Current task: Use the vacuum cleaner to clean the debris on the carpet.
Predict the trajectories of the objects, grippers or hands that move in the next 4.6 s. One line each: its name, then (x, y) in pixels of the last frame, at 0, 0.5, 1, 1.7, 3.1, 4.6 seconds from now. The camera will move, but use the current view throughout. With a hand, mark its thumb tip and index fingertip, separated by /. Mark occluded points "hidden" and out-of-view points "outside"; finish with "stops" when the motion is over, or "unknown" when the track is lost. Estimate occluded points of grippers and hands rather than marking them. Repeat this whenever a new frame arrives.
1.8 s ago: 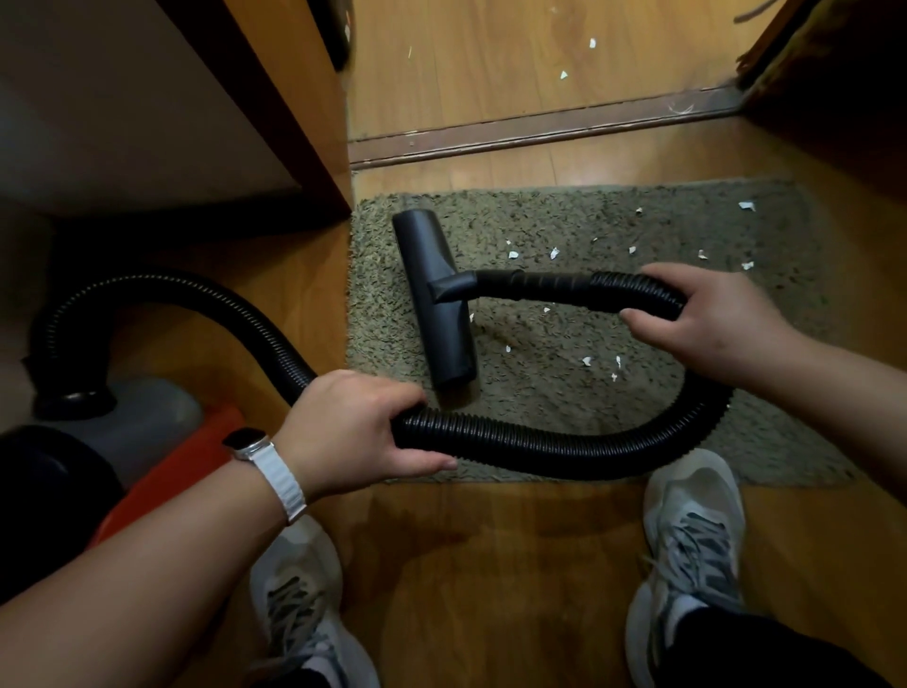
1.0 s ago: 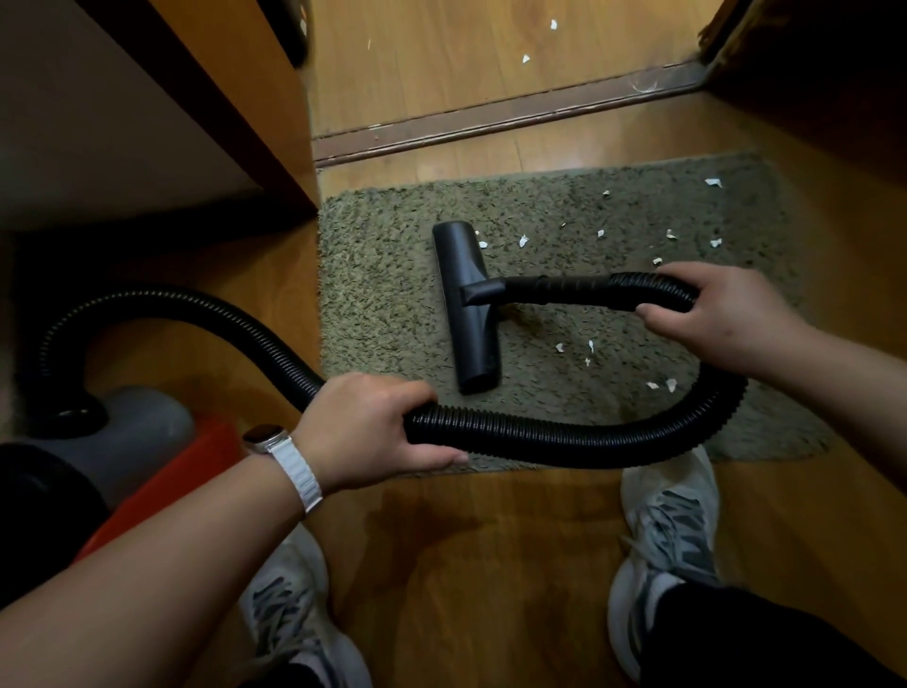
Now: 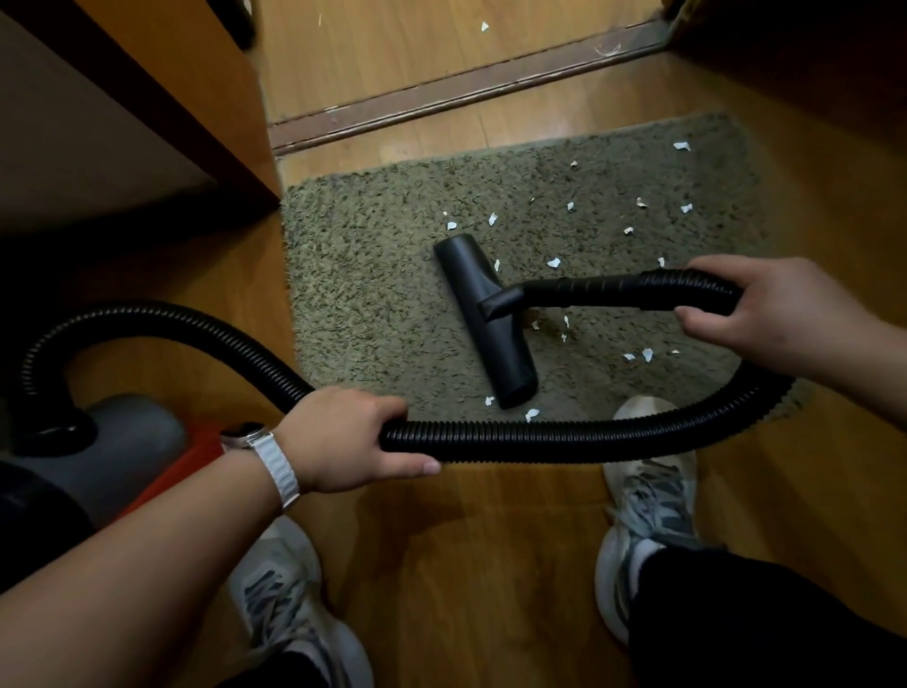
black vacuum hose with floor nozzle: (560, 441) (573, 488) (598, 473) (600, 478) (623, 457) (569, 435)
left hand: (432, 471)/(396, 426) (467, 484)/(409, 448) (496, 483)/(430, 452) (499, 484)/(435, 449) (528, 471)/(464, 437) (494, 443)/(433, 414)
right hand: (676, 314)/(672, 283) (667, 375)/(647, 348) (701, 353)/(687, 324) (698, 362)/(671, 327) (746, 344)/(730, 300) (655, 272)/(653, 258)

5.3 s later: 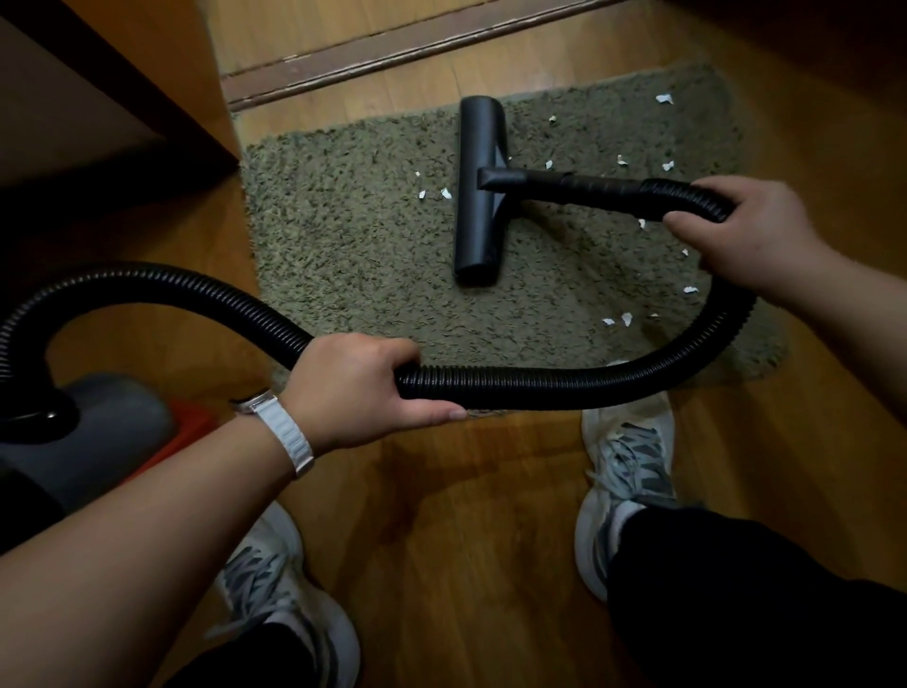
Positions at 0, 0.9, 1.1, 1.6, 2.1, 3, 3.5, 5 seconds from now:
black vacuum hose with floor nozzle: (546, 389) (540, 370) (543, 375) (525, 387) (577, 336) (602, 342) (607, 383) (676, 394)
left hand: (465, 404)/(400, 380) (449, 396)/(391, 370) (454, 395)/(399, 366) (450, 397)/(389, 382) (495, 337)/(430, 315) (514, 335)/(447, 316) (538, 379)/(475, 352) (605, 395)/(530, 370)
right hand: (664, 215)/(667, 201) (651, 185)/(657, 176) (676, 202)/(676, 189) (622, 206)/(624, 193) (737, 185)/(743, 177) (774, 222)/(777, 212) (711, 245)/(720, 227) (831, 253)/(849, 237)

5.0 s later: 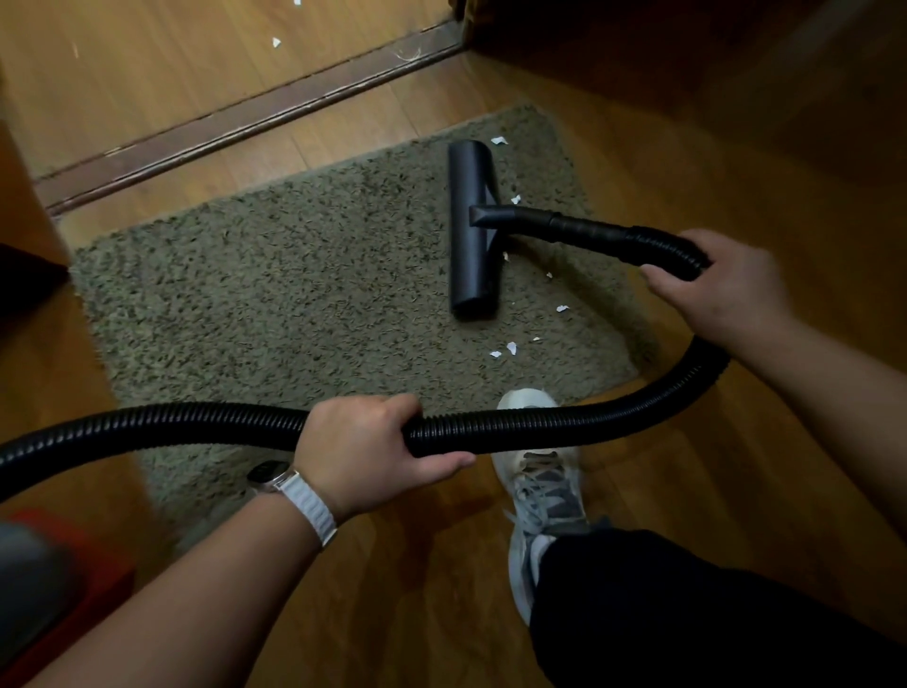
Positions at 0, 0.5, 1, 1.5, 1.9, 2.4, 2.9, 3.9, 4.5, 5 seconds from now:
black vacuum hose with floor nozzle: (546, 427) (541, 399) (525, 408) (535, 402) (525, 397) (530, 397) (530, 420) (531, 398) (530, 388) (519, 388)
left hand: (472, 450)/(404, 436) (472, 416)/(401, 407) (459, 429)/(390, 419) (455, 435)/(406, 403) (451, 429)/(403, 404) (448, 433)/(406, 403) (444, 441)/(404, 409) (448, 425)/(405, 400) (449, 420)/(406, 398) (441, 422)/(401, 400)
right hand: (647, 266)/(659, 249) (656, 246)/(666, 235) (595, 239)/(603, 228) (674, 230)/(686, 214) (630, 221)/(639, 214) (639, 227)/(651, 209) (621, 268)/(628, 247) (647, 245)/(657, 232) (656, 217)/(670, 204) (601, 201)/(613, 191)

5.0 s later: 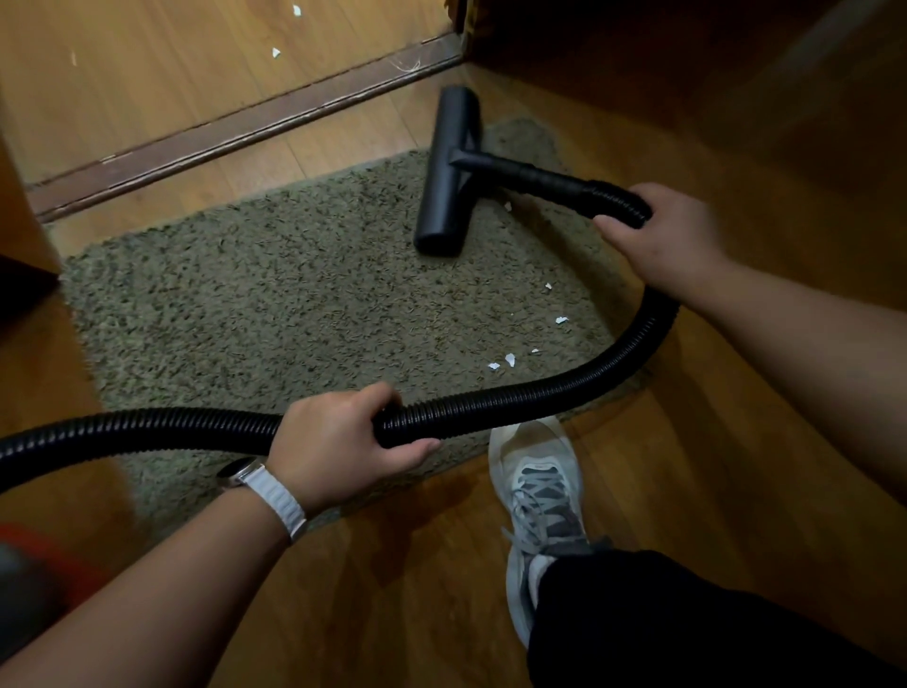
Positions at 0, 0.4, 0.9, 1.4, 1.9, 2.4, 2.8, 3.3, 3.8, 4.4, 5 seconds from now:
black vacuum hose with floor nozzle: (517, 403) (521, 400) (519, 429) (552, 487) (549, 477) (539, 472) (567, 478) (590, 493) (574, 491) (594, 484) (573, 447)
left hand: (437, 438)/(396, 415) (439, 436)/(397, 412) (439, 458)/(395, 432) (463, 519)/(419, 483) (467, 489)/(421, 452) (461, 491)/(416, 457) (484, 496)/(438, 460) (508, 509)/(460, 472) (493, 504)/(449, 463) (508, 500)/(461, 462) (502, 479)/(456, 448)
right hand: (600, 213)/(612, 203) (646, 222)/(658, 216) (623, 255)/(631, 243) (682, 333)/(691, 320) (682, 352)/(694, 345) (646, 310)/(652, 301) (716, 379)/(717, 355) (746, 405)/(766, 391) (686, 375)/(694, 359) (730, 378)/(744, 357) (679, 315)/(675, 273)

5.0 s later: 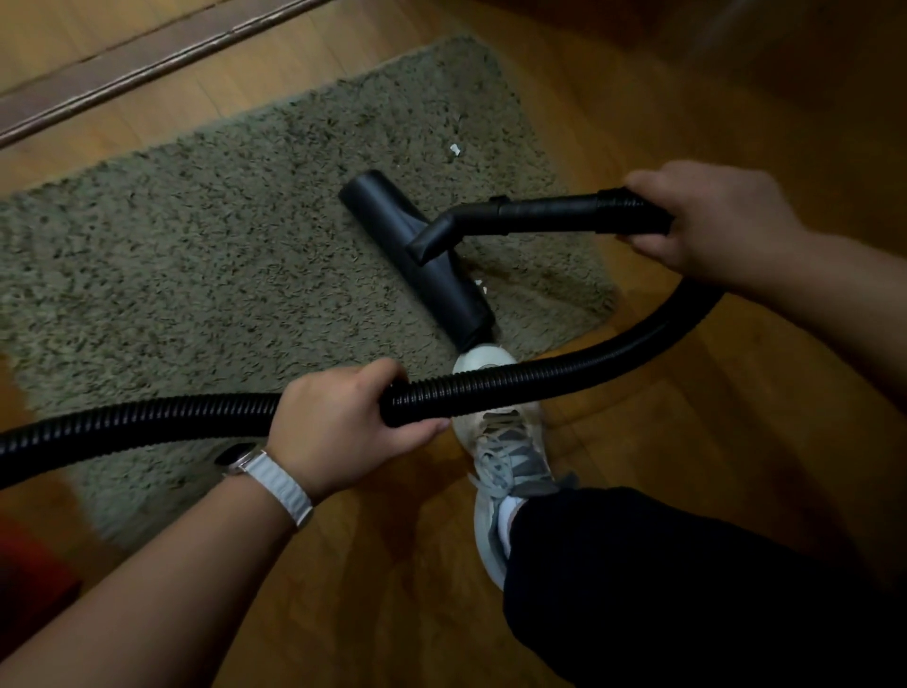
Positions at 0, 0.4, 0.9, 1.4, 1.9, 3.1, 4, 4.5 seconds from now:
black vacuum hose with floor nozzle: (522, 382) (543, 409) (532, 430) (543, 417) (528, 437) (508, 364) (505, 366) (486, 404)
left hand: (446, 419)/(400, 393) (454, 440)/(403, 404) (450, 444)/(400, 413) (457, 435)/(407, 404) (450, 443)/(405, 411) (429, 385)/(379, 363) (419, 383)/(372, 362) (403, 413)/(359, 383)
right hand: (626, 234)/(622, 191) (676, 271)/(682, 246) (635, 326)/(635, 304) (676, 312)/(680, 296) (633, 336)/(636, 307) (630, 219)/(642, 205) (664, 244)/(674, 236) (592, 277)/(596, 262)

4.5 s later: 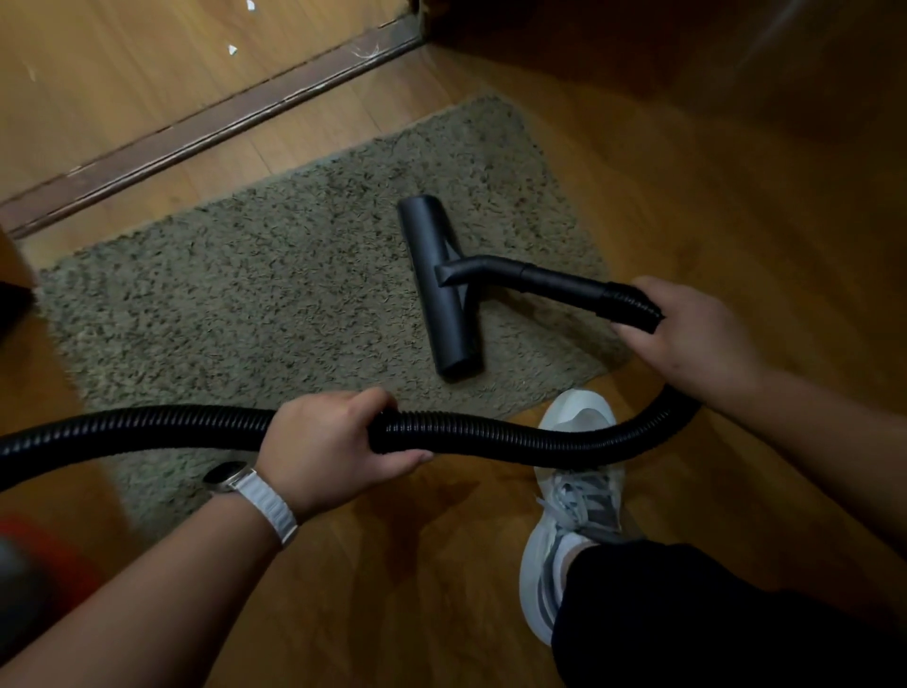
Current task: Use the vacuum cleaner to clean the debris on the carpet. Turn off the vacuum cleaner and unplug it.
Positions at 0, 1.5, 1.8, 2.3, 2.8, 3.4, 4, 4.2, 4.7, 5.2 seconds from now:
black vacuum hose with floor nozzle: (510, 443) (283, 565) hidden hidden hidden hidden hidden hidden hidden hidden
left hand: (430, 452)/(390, 421) (315, 500)/(303, 452) outside outside outside outside unknown
right hand: (613, 320)/(617, 305) (484, 350)/(486, 287) (231, 491)/(207, 398) outside outside outside unknown

